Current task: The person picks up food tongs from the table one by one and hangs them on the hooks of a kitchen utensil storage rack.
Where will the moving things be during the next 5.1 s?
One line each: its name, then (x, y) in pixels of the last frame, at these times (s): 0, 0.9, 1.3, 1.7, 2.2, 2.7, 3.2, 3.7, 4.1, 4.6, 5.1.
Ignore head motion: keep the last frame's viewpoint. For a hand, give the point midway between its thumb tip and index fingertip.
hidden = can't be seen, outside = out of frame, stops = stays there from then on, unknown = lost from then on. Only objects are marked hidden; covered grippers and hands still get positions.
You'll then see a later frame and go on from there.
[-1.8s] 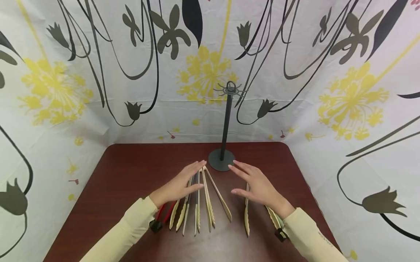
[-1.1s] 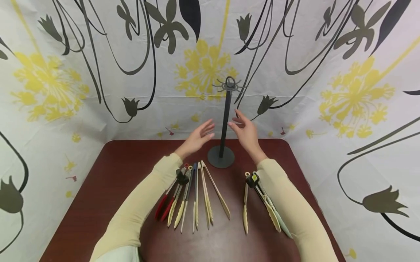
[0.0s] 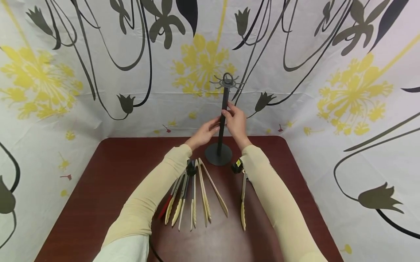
black utensil rack with hooks: (223, 119) (224, 124) (227, 128) (230, 134) (233, 141) stops
left hand: (225, 121) (226, 128) (229, 133) (232, 139) (235, 146) (235, 151) (235, 150) (220, 159) (205, 164) (183, 167) (176, 174)
right hand: (228, 105) (230, 110) (232, 115) (235, 121) (238, 128) (239, 132) (241, 131) (259, 116) (245, 108) (241, 109) (240, 108)

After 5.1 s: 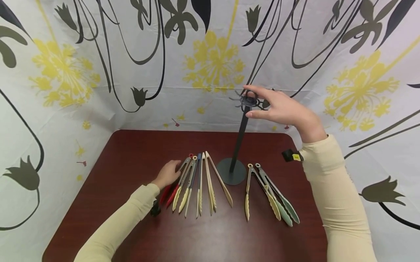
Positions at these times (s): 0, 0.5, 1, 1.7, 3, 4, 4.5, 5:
red tongs: (178, 182) (177, 181) (176, 180) (176, 180) (188, 150) (203, 130) (209, 126) (213, 124)
left hand: (184, 166) (182, 170) (180, 171) (185, 172) (193, 141) (206, 124) (211, 120) (216, 121)
right hand: (249, 100) (243, 99) stops

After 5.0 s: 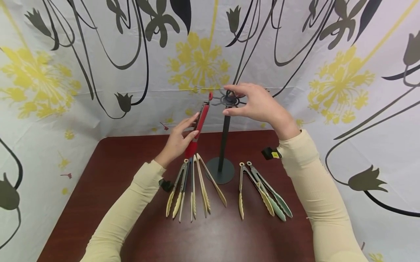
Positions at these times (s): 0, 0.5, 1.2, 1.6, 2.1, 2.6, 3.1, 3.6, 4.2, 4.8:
red tongs: (199, 126) (203, 127) (209, 128) (210, 128) (215, 124) stops
left hand: (203, 123) (205, 124) (210, 125) (211, 124) (212, 124) (206, 120) (191, 128) (185, 159) (183, 175) (180, 175)
right hand: (227, 99) (228, 99) (228, 100) (228, 100) (228, 101) (232, 99) stops

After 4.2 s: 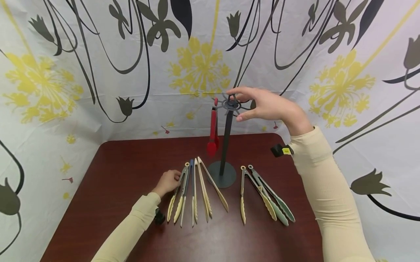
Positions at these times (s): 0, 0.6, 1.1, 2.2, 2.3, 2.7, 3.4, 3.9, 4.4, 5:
steel tongs with pale yellow tips: (178, 193) (176, 192) (176, 191) (177, 186) (177, 185) (181, 177) (187, 158) (196, 144) (201, 134) (204, 132)
left hand: (184, 179) (181, 178) (183, 178) (184, 174) (185, 172) (187, 165) (192, 146) (200, 134) (205, 125) (207, 122)

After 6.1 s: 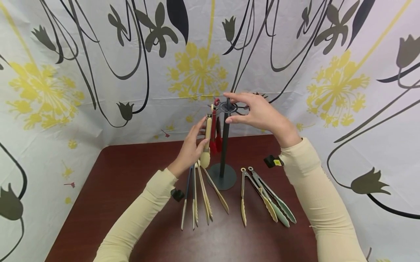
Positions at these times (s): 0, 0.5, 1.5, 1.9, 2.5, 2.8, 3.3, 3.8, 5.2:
left hand: (211, 128) (213, 129) (214, 128) (209, 128) (199, 136) (196, 142) (193, 157) (193, 182) (191, 182)

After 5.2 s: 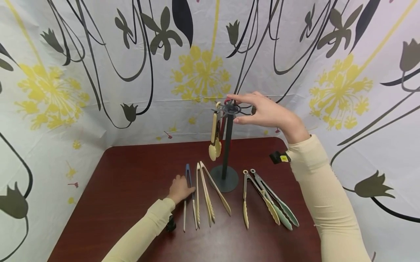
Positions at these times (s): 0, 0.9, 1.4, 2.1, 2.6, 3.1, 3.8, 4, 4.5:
blue-handled tongs: (190, 195) (188, 183) (189, 165) (196, 147) (201, 140) (204, 140) (209, 140) stops
left hand: (194, 184) (192, 172) (195, 155) (201, 137) (207, 130) (210, 130) (214, 133) stops

